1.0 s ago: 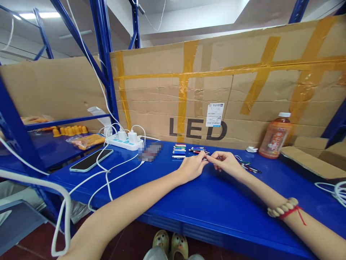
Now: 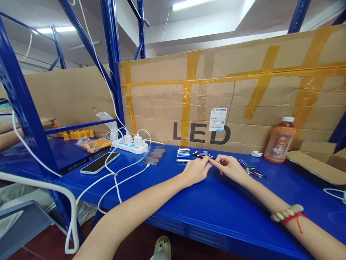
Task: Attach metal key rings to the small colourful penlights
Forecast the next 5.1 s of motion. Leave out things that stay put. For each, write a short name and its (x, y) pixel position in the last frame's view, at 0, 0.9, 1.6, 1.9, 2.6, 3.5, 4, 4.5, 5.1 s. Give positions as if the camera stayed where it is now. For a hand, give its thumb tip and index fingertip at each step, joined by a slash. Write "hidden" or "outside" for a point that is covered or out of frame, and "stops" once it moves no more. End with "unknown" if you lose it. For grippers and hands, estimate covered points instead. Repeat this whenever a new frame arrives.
left hand: (211, 165)/(209, 162) (211, 162)/(214, 161) (212, 166)/(214, 168) (210, 164)/(213, 164) (210, 162)/(212, 163) (212, 164)/(212, 165) stops
right hand: (209, 162)/(216, 167) (212, 162)/(212, 162) (214, 165)/(217, 167) (211, 162)/(215, 166) (212, 159)/(212, 162) (235, 160)/(237, 161) (236, 162)/(234, 159) (232, 156)/(228, 147) (235, 160)/(230, 153)

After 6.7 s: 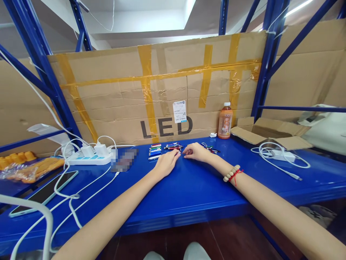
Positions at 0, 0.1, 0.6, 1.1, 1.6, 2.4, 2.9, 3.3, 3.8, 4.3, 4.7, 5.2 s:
metal key ring: (184, 154) (183, 153) (186, 155) (179, 161) (180, 148) (182, 149) (179, 150) (181, 154) (179, 152) (176, 150) (177, 148) (179, 150)
right hand: (185, 157)/(183, 155) (185, 157)/(182, 154) (187, 156)/(186, 154) (178, 164)/(178, 162) (181, 148)/(182, 150) (180, 151)/(180, 148) (180, 153)/(182, 153) (181, 157)/(186, 157) (178, 153)/(184, 154) (175, 149)/(183, 152) (178, 149)/(180, 147) (180, 152)/(181, 151)

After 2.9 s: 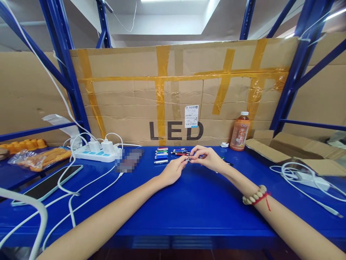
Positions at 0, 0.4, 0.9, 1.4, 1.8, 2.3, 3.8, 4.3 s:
right hand: (190, 162)/(192, 162) (192, 166)/(196, 167) (189, 161)/(195, 164) (186, 156)/(193, 161) (188, 157)/(189, 154) (191, 161)/(191, 159) (186, 162)/(192, 164) (188, 160)/(187, 157)

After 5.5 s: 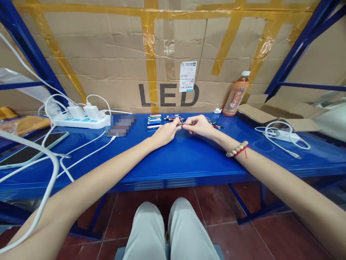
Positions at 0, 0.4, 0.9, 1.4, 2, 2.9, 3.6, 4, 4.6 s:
right hand: (182, 127)/(184, 128) (182, 127)/(183, 129) (184, 129)/(185, 129) (186, 127)/(185, 129) (183, 123)/(181, 121) (183, 123)/(181, 121) (185, 128)/(185, 127) (182, 126)/(186, 128) (185, 124)/(189, 125)

